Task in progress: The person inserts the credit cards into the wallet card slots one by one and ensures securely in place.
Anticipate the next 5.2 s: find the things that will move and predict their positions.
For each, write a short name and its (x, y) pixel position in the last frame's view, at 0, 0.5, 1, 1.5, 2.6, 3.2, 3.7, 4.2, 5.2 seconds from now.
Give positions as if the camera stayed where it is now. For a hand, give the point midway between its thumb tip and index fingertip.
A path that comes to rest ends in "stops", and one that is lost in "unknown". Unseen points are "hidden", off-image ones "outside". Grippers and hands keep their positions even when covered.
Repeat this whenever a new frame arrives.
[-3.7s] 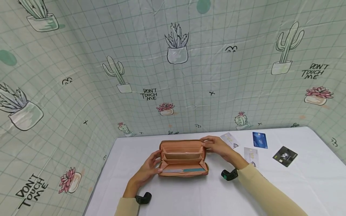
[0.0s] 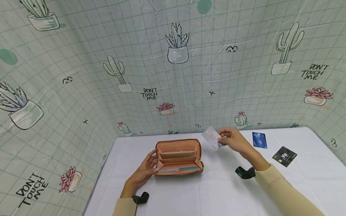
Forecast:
silver-white credit card: (213, 138) (193, 135) (180, 136) (173, 136) (168, 141) (168, 142) (169, 143) (168, 145) (168, 146)
right hand: (218, 137) (199, 133) (185, 133) (178, 134) (174, 137) (170, 137) (170, 138) (169, 141) (170, 145)

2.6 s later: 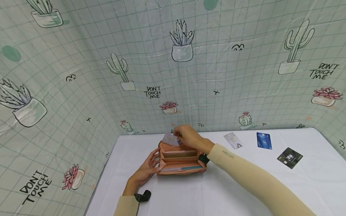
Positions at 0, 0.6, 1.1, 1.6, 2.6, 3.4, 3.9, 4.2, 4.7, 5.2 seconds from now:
right hand: (177, 136) (173, 136) (173, 137) (172, 141) (172, 145) (211, 131) (232, 136) (236, 140) stops

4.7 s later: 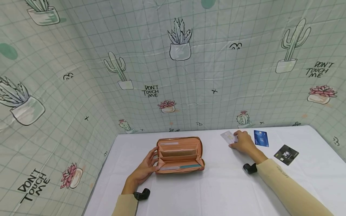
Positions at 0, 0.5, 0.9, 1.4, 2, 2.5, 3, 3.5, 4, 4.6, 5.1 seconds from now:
silver-white credit card: (229, 138) (228, 140) (226, 136) (211, 131) (193, 133) (188, 136) (189, 137) (189, 139) (188, 140) stops
right hand: (233, 140) (234, 139) (230, 135) (216, 128) (198, 131) (194, 134) (194, 134) (193, 135) (191, 136) (190, 138) (190, 139)

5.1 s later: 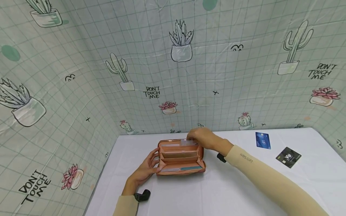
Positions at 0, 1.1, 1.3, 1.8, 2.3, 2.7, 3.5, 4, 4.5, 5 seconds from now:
blue credit card: (263, 140) (263, 140) (263, 140) (263, 140) (264, 141) (263, 140) (258, 140) (255, 140) (234, 135) (208, 135)
right hand: (191, 141) (216, 132) (233, 130) (257, 134) (267, 137) (265, 138) unknown

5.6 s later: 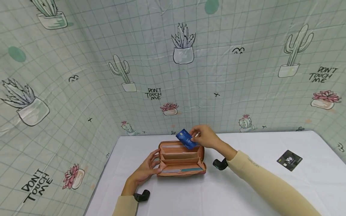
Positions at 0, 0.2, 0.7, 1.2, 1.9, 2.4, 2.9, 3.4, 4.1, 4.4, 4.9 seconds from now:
blue credit card: (187, 139) (181, 140) (174, 140) (173, 142) (172, 144) (171, 145) (171, 145) (171, 146) stops
right hand: (192, 137) (186, 138) (179, 138) (178, 139) (173, 139) (171, 141) (173, 141) (172, 143) (173, 146) (173, 148) (171, 150)

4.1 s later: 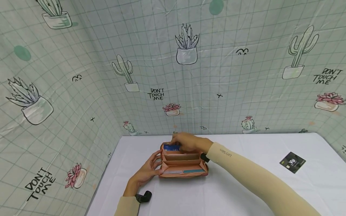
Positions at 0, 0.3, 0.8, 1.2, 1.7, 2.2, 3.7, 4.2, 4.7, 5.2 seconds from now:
black VIP card: (292, 163) (292, 163) (292, 163) (292, 163) (292, 163) (292, 163) (293, 161) (292, 162) (282, 158) (256, 155)
right hand: (175, 146) (175, 149) (173, 150) (175, 148) (192, 139) (226, 136) (292, 157) (292, 158) (285, 151) (256, 149)

